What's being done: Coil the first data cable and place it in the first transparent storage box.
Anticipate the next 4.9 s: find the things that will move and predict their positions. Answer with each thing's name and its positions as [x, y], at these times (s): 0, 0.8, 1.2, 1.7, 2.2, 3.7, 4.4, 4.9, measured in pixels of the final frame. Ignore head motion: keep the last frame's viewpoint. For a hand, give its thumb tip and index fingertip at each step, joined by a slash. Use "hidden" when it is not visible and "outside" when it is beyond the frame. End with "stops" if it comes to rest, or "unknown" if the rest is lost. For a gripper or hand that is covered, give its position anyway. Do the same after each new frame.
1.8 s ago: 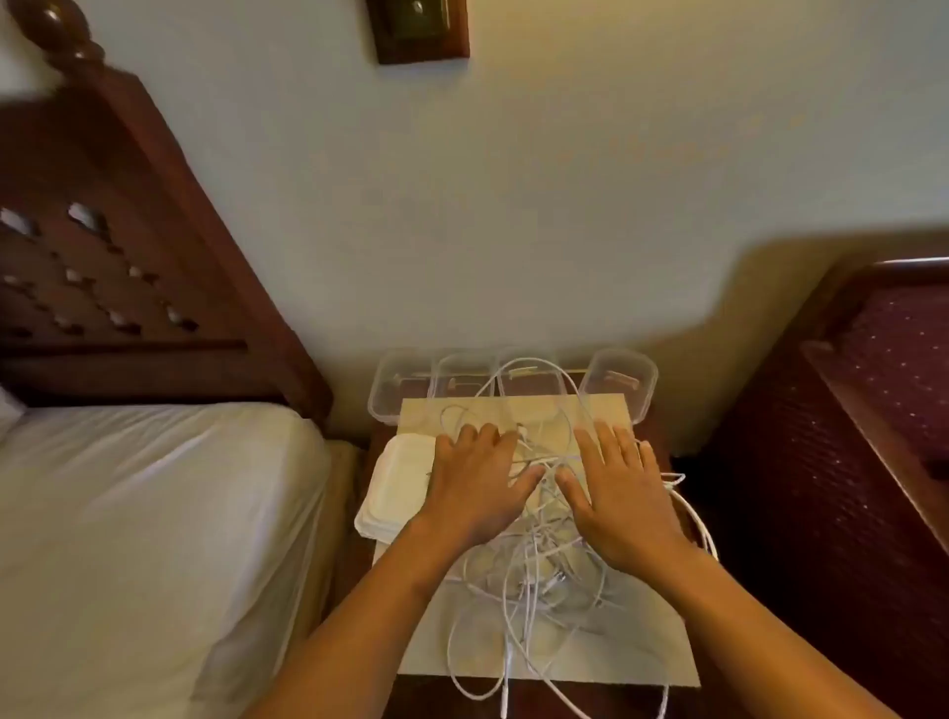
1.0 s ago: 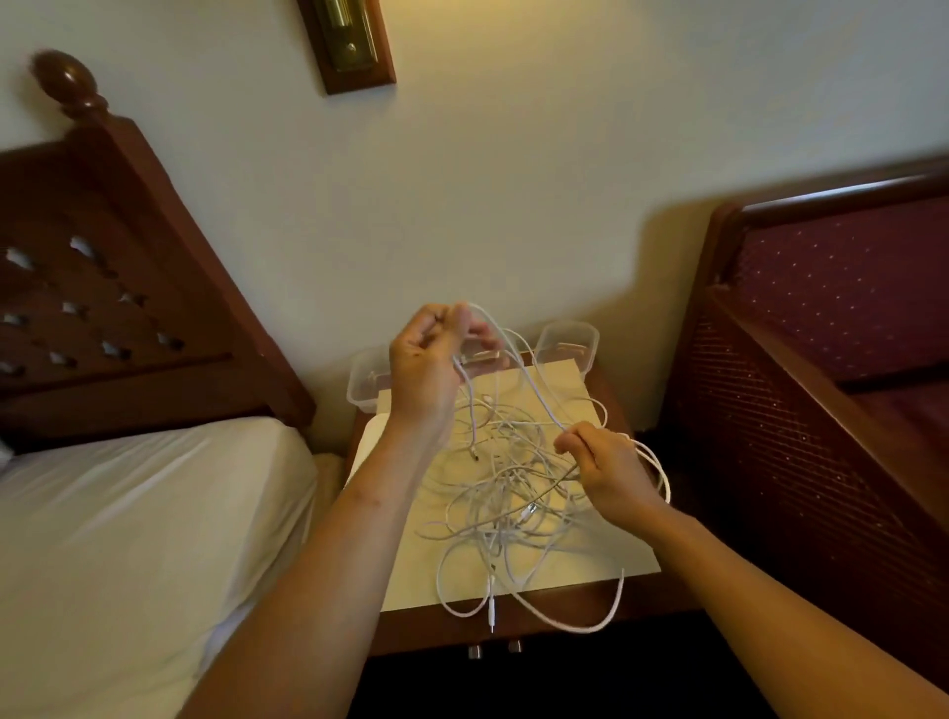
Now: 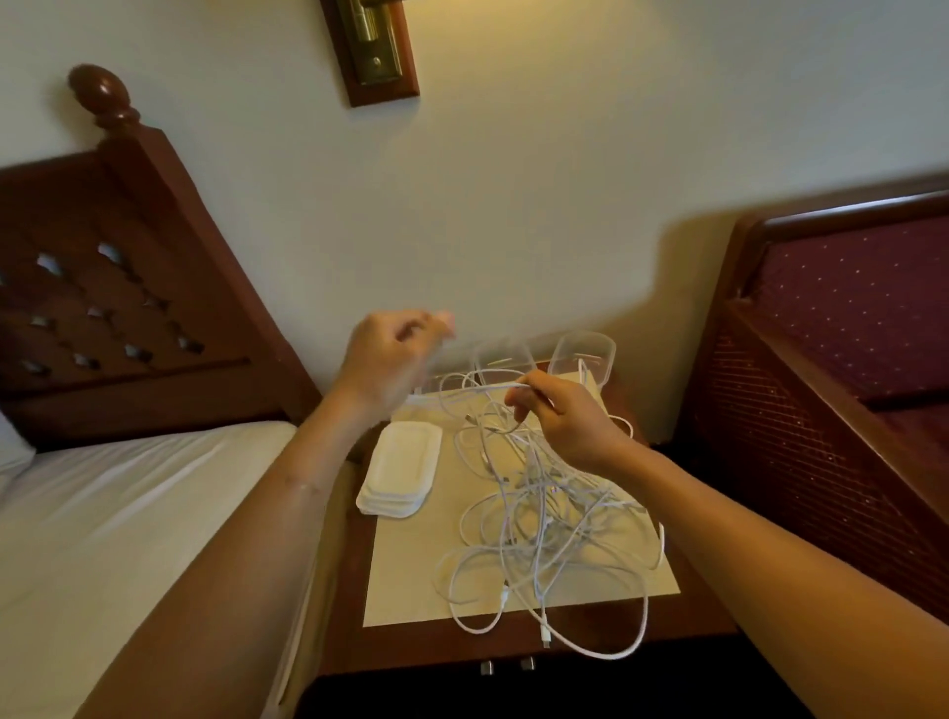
white data cable: [474, 378] [508, 332] [475, 348] [528, 376] [529, 352] [514, 495] [512, 571] [510, 532]
left hand: [441, 310]/[446, 342] [495, 324]/[503, 352] [448, 306]/[447, 330] [559, 397]/[521, 369] [540, 361]/[541, 345] [465, 492]/[471, 521] [516, 514]/[544, 553] [526, 509]/[554, 478]
right hand: [524, 389]/[513, 407] [531, 399]/[522, 405] [539, 410]/[527, 408] [565, 389]/[557, 392] [574, 415]/[567, 424] [558, 569]/[533, 567] [523, 502]/[511, 497] [510, 631]/[501, 630]

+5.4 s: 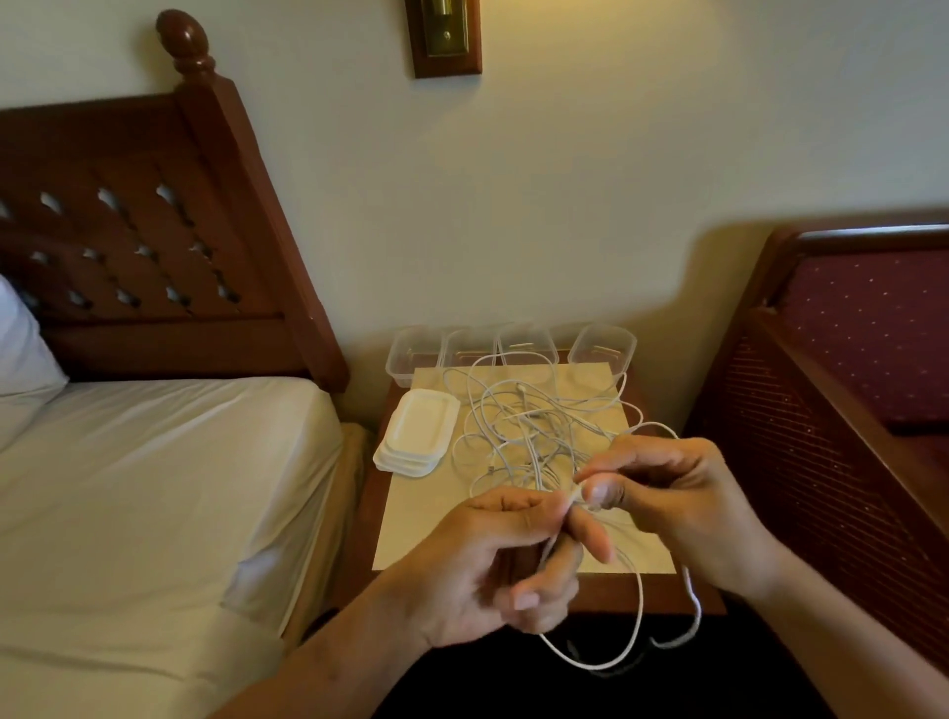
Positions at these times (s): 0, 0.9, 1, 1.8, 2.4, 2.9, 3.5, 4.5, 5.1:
white data cable: [564, 511] [574, 516] [566, 507] [558, 506] [558, 518] [563, 493] [580, 435] [570, 460] [566, 471]
left hand: [580, 502]/[622, 557] [587, 467]/[583, 495] [579, 474]/[585, 515] [561, 440]/[602, 445] [570, 484]/[599, 541] [569, 455]/[622, 485] [592, 428]/[601, 449] [575, 416]/[595, 462] [553, 426]/[570, 466]
right hand: [594, 489]/[584, 481] [573, 540]/[588, 543] [597, 511]/[598, 510] [557, 517]/[543, 549] [587, 502]/[585, 500] [581, 455]/[555, 463] [560, 531]/[542, 512] [598, 410]/[591, 419] [599, 421]/[582, 415]

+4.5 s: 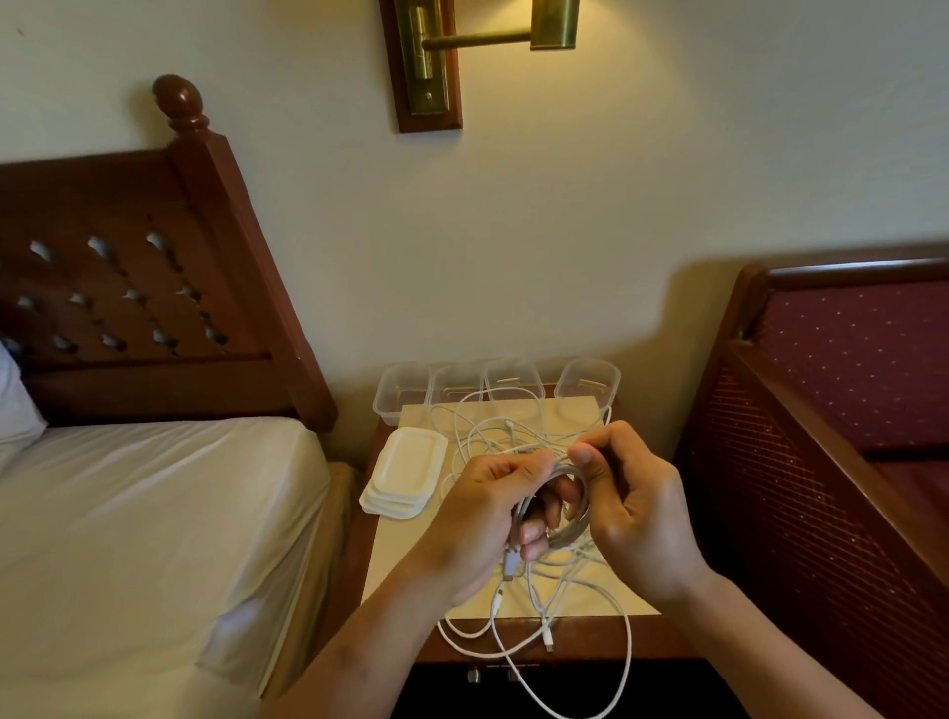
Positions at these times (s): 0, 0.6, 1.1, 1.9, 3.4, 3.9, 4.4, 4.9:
white data cable: [552, 504] [548, 514] [547, 488] [548, 483] [556, 488] [570, 465] [553, 477] [549, 475]
left hand: [555, 460]/[576, 505] [534, 470]/[552, 509] [529, 444]/[541, 481] [531, 439]/[555, 447] [541, 430]/[559, 453] [517, 436]/[546, 464] [514, 473]/[517, 472] [543, 460]/[521, 438]
right hand: [577, 452]/[571, 461] [579, 463]/[563, 457] [573, 462]/[555, 452] [563, 469]/[569, 441] [570, 446]/[556, 471] [591, 432]/[575, 440] [572, 459]/[575, 464] [565, 452]/[555, 465]

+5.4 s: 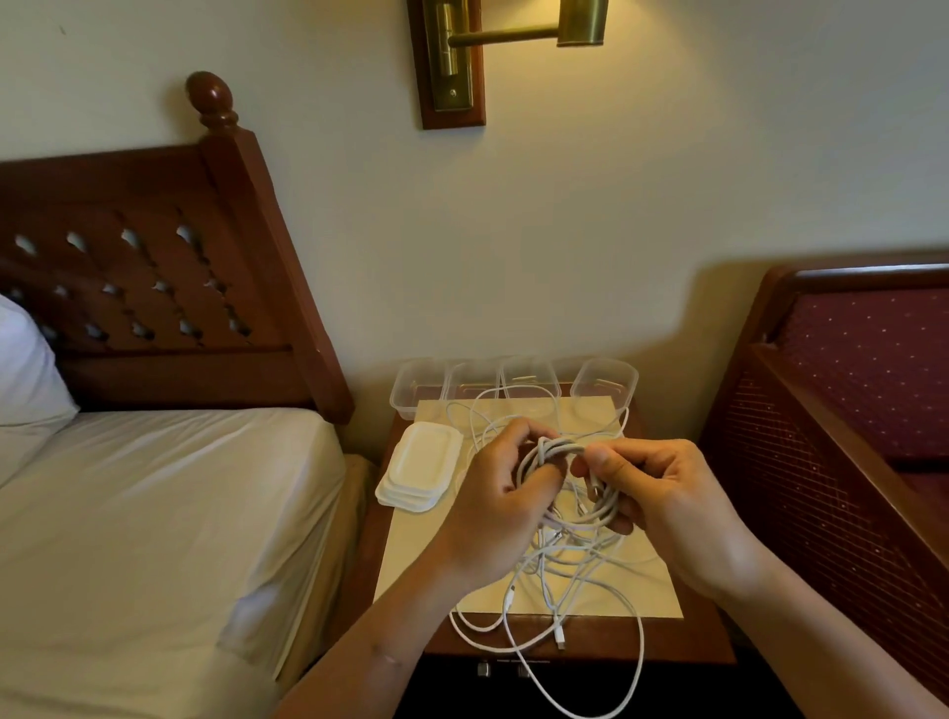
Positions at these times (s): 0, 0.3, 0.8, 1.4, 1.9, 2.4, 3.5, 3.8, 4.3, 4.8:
white data cable: [571, 479] [580, 477] [584, 502] [580, 480] [578, 479] [570, 470] [584, 457] [580, 456] [504, 442] [429, 371]
left hand: [564, 457]/[566, 456] [528, 458]/[574, 470] [522, 474]/[541, 507] [576, 437]/[562, 484] [555, 441]/[550, 488] [544, 441]/[539, 489] [535, 455]/[546, 477] [524, 446]/[540, 464] [464, 459]/[489, 470] [378, 395]/[390, 400]
right hand: [594, 447]/[569, 475] [601, 443]/[580, 472] [592, 462]/[580, 501] [597, 443]/[563, 439] [605, 474]/[563, 433] [580, 466]/[593, 416] [616, 443]/[612, 436] [614, 443]/[613, 434] [530, 440]/[526, 436] [446, 358]/[444, 364]

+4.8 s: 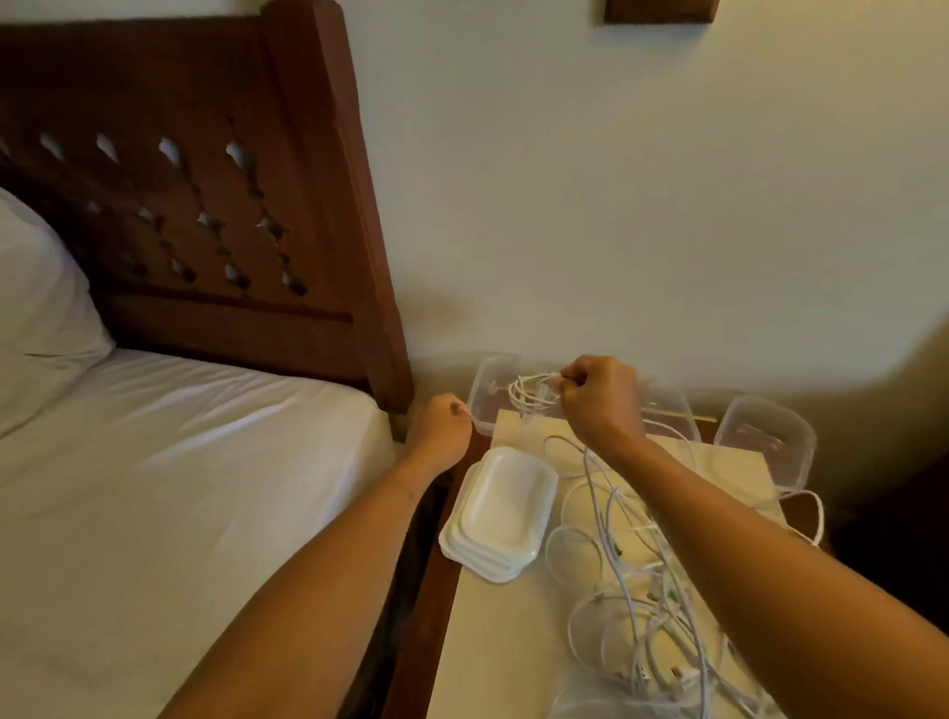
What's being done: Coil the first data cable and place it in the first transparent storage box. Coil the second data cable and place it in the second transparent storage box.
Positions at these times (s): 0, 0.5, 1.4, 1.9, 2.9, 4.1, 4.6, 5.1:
white data cable: [535, 391] [499, 392] [496, 388] [510, 389] stops
white data cable: hidden hidden hidden hidden [763, 297] [729, 350] [774, 445] [782, 330]
left hand: [458, 407]/[472, 416] [468, 401]/[474, 414] [472, 402]/[475, 406] [518, 382]/[515, 408] [694, 395]/[692, 405] [843, 254]/[813, 300] [795, 446]/[749, 460] [806, 304]/[734, 354]
right hand: [562, 377]/[558, 386] [517, 387]/[517, 387] [509, 398]/[503, 396] [593, 403]/[582, 401] [784, 401]/[746, 423] [772, 494]/[736, 513] [783, 483]/[769, 515] [724, 558]/[724, 503]

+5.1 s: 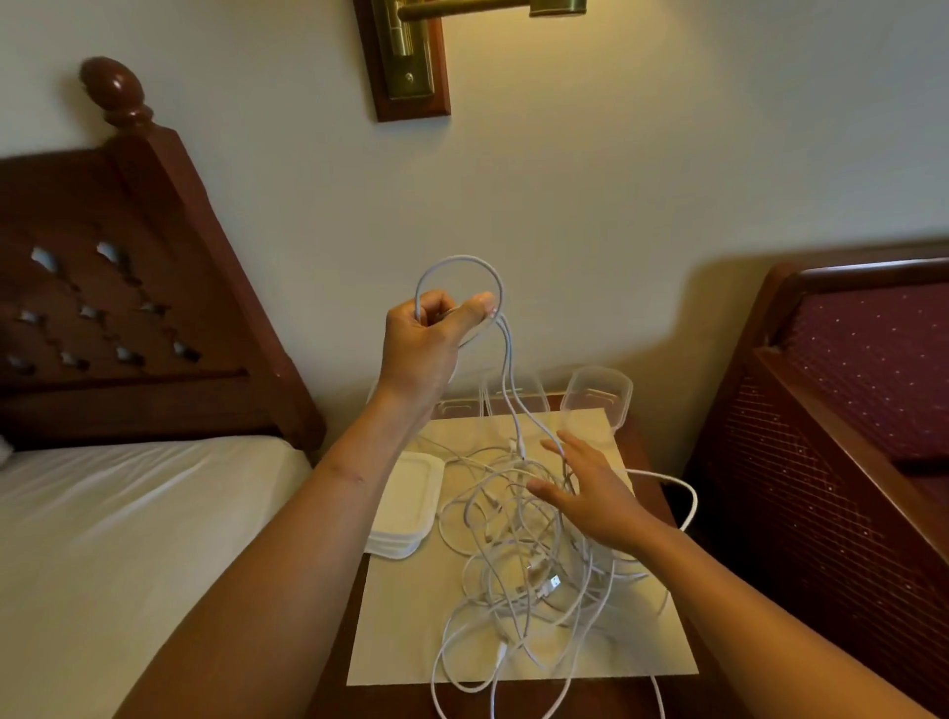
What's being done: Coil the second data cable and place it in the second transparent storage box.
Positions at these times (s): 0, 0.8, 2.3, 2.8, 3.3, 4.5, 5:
white data cable: [477, 314] [533, 401] [533, 374] [490, 341] [473, 359] [446, 628] outside
left hand: [486, 296]/[455, 334] [538, 395]/[526, 413] [527, 358]/[531, 396] [472, 321]/[487, 354] [420, 334]/[439, 375] [411, 561]/[422, 625] outside
right hand: [530, 479]/[541, 444] [551, 406]/[543, 424] [550, 459]/[547, 440] [589, 465]/[590, 434] [502, 626]/[518, 553] outside [640, 678]/[629, 683]

